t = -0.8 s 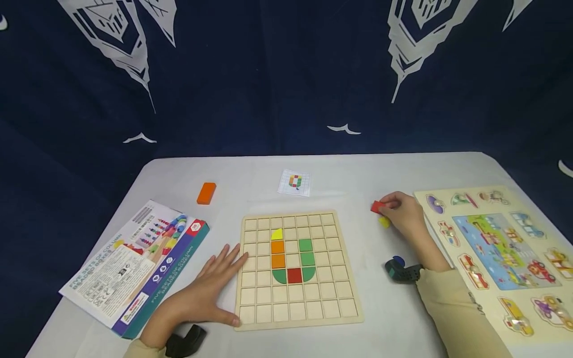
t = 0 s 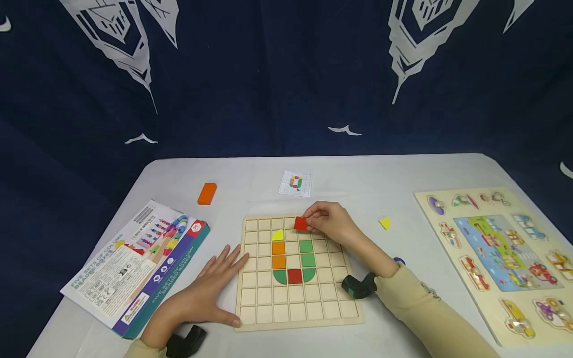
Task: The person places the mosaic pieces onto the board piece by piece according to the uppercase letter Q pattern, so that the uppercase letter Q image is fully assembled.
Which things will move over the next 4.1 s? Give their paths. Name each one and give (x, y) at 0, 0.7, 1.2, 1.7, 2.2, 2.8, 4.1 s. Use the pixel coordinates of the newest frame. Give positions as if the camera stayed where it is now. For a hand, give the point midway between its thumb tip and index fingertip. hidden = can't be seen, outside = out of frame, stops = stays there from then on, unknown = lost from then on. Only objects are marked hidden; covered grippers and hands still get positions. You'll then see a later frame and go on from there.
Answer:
red square mosaic piece: (302, 224) (290, 234) stops
yellow trapezoid mosaic piece: (385, 223) (385, 223) (385, 223) (385, 223) (385, 220) (373, 215) (304, 232)
right hand: (313, 219) (301, 228) (358, 204) (398, 214) (391, 220) (379, 211) (310, 228)

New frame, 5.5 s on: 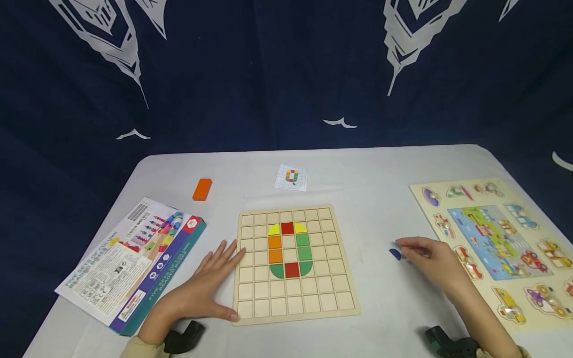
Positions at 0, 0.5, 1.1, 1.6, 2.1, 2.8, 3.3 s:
blue semicircle mosaic piece: (396, 254) (396, 255) (392, 251) (325, 270) (309, 281) stops
right hand: (404, 246) (399, 256) (397, 248) (334, 269) (317, 281) (319, 286) (318, 288)

